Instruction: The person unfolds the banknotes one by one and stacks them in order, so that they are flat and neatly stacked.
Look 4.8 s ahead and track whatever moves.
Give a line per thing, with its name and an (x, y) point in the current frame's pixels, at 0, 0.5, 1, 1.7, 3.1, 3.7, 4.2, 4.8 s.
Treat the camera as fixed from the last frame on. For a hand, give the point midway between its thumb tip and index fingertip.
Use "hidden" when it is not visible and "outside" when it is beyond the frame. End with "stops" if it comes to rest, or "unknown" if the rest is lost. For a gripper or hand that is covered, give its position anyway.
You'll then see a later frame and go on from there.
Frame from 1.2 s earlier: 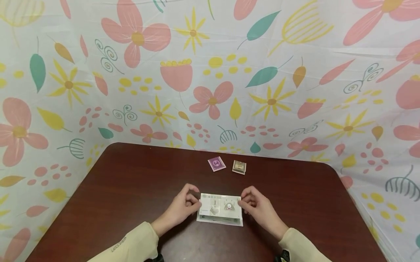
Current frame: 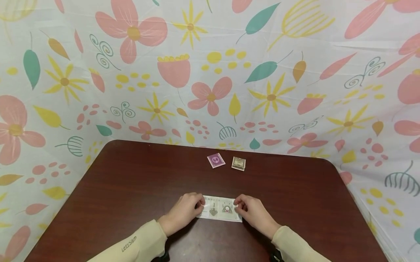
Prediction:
purple banknote: (216, 160) (216, 160) (216, 160) (216, 160) (212, 164) (209, 172) (220, 189) (224, 194)
left hand: (209, 206) (209, 205) (213, 179) (216, 158) (212, 163) (208, 174) (219, 193) (223, 201)
right hand: (242, 207) (242, 209) (242, 210) (242, 210) (242, 210) (242, 210) (238, 192) (238, 193)

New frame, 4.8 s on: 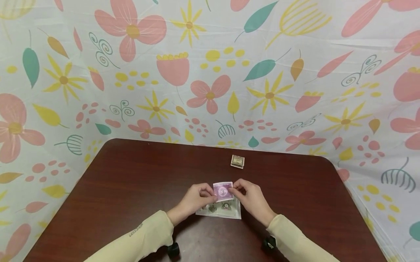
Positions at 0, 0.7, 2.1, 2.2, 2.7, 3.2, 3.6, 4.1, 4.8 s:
purple banknote: (223, 191) (222, 194) (221, 192) (221, 192) (221, 192) (219, 198) (219, 205) stops
left hand: (222, 199) (221, 182) (215, 181) (214, 184) (210, 190) (209, 193) (211, 200) stops
right hand: (237, 191) (235, 193) (240, 191) (242, 190) (244, 191) (243, 196) (240, 203) stops

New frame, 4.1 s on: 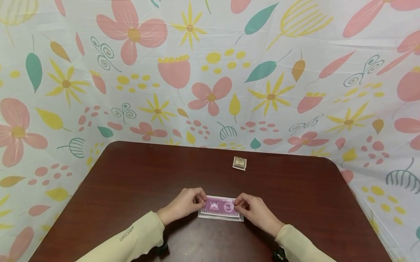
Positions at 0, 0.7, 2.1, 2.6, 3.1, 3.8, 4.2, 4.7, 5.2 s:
small brown banknote: (240, 163) (240, 163) (240, 163) (240, 167) (242, 170) (244, 181) (242, 188) (233, 198) (224, 205)
left hand: (212, 203) (213, 205) (214, 207) (214, 207) (213, 207) (213, 206) (213, 207) (215, 200) (223, 202)
right hand: (241, 207) (242, 208) (250, 163) (251, 168) (256, 167) (258, 179) (253, 183) (240, 190) (228, 195)

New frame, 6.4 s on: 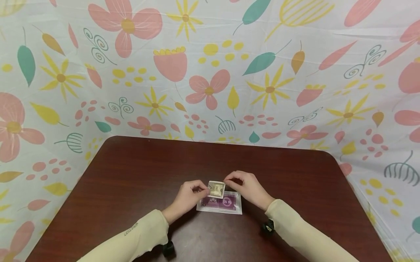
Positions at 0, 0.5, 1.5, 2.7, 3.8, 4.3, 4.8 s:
left hand: (217, 193) (217, 190) (221, 197) (222, 197) (220, 185) (215, 184) (211, 189)
right hand: (231, 183) (230, 184) (230, 181) (230, 182) (233, 182) (237, 183) (239, 188)

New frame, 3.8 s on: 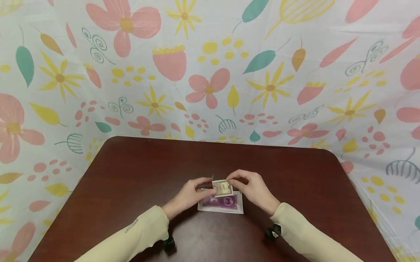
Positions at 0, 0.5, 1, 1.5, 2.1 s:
small brown banknote: (221, 188) (220, 190) (219, 191) (219, 199) (219, 199)
left hand: (221, 185) (215, 183) (211, 188) (214, 196) (214, 197)
right hand: (234, 181) (238, 182) (240, 187) (239, 195) (238, 198)

